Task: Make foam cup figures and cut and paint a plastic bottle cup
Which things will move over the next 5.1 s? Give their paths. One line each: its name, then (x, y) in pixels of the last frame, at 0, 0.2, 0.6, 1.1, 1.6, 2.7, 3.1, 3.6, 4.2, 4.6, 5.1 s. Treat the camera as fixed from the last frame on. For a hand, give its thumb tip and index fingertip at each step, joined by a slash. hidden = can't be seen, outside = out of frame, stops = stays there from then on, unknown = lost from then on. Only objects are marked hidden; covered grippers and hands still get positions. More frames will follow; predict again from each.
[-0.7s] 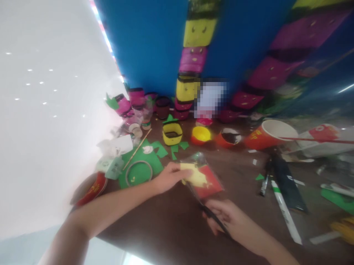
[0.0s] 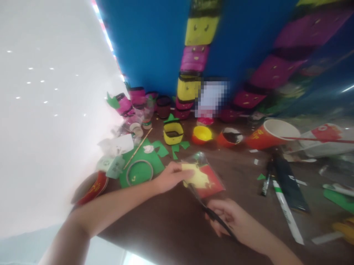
black-handled scissors: (208, 211) (207, 211) (208, 211) (207, 211) (207, 211) (212, 208) (211, 211) (210, 213) (211, 216) (216, 208) (215, 214)
pale yellow foam sheet: (196, 176) (196, 176) (196, 176) (196, 176) (195, 176) (200, 174) (200, 183) (200, 188) (200, 196) (201, 182) (205, 192)
left hand: (196, 171)/(200, 177) (197, 171)/(200, 178) (196, 171)/(200, 177) (197, 171)/(199, 179) (196, 170)/(199, 177) (187, 159)/(189, 157) (190, 168)/(200, 171) (190, 172)/(203, 177) (190, 176)/(206, 187) (184, 166)/(198, 171) (181, 161)/(197, 186)
right hand: (205, 220)/(209, 223) (205, 220)/(210, 223) (205, 220)/(210, 224) (205, 220)/(209, 224) (205, 220)/(209, 223) (207, 214)/(211, 217) (204, 218)/(210, 223) (205, 219)/(209, 224) (208, 223)/(213, 228) (218, 218)/(214, 220) (218, 219)/(214, 224)

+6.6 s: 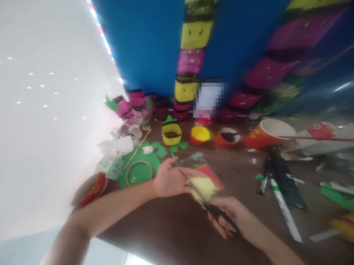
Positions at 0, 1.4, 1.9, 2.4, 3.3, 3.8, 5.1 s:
black-handled scissors: (211, 208) (227, 175) stops
pale yellow foam sheet: (203, 188) (197, 166) (181, 161) stops
tiny yellow foam cutout: hidden hidden (177, 189) (177, 187) (182, 184) (193, 178) (193, 175)
left hand: (177, 157)/(204, 175) (168, 157)/(190, 158) (172, 158)/(196, 160) (173, 158)/(196, 163) (173, 158)/(194, 163) (195, 179)/(193, 181) (196, 177)/(192, 178)
right hand: (213, 216)/(212, 221) (233, 181)/(232, 181) (182, 193)/(175, 194) (180, 191)/(177, 197) (182, 184)/(182, 188) (196, 177)/(196, 179) (195, 175)/(194, 177)

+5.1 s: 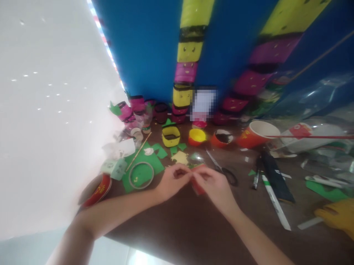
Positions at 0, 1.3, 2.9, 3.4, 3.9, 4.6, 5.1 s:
black-handled scissors: (220, 169) (220, 169) hidden hidden hidden (213, 185) (218, 176)

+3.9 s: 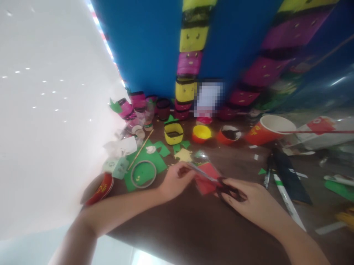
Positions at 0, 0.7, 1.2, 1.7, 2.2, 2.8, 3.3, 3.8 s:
black-handled scissors: hidden (219, 184) (224, 175) (228, 168) stops
tiny yellow foam cutout: (194, 171) (194, 170) (194, 169) (196, 173) (203, 181) (208, 181) hidden hidden
left hand: (197, 172)/(195, 172) (197, 170)/(194, 172) (198, 168)/(194, 171) (201, 173)/(197, 175) (203, 181)/(201, 182) (200, 179)/(198, 179) (172, 146)/(154, 125) unknown

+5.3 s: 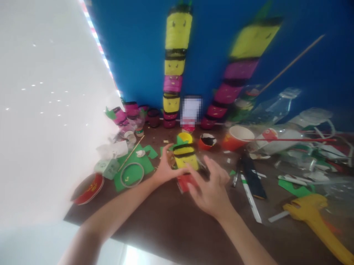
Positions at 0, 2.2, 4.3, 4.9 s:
yellow hot glue gun: (309, 211) (287, 211) hidden (226, 186)
right hand: (191, 182)/(186, 165) (274, 213)/(261, 212) unknown

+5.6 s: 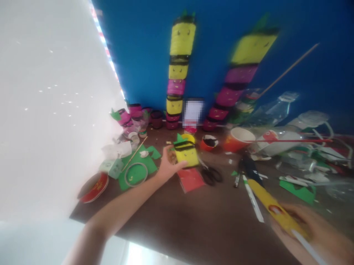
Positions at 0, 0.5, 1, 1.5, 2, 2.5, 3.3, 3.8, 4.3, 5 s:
yellow hot glue gun: (263, 206) (272, 201) (269, 200) stops

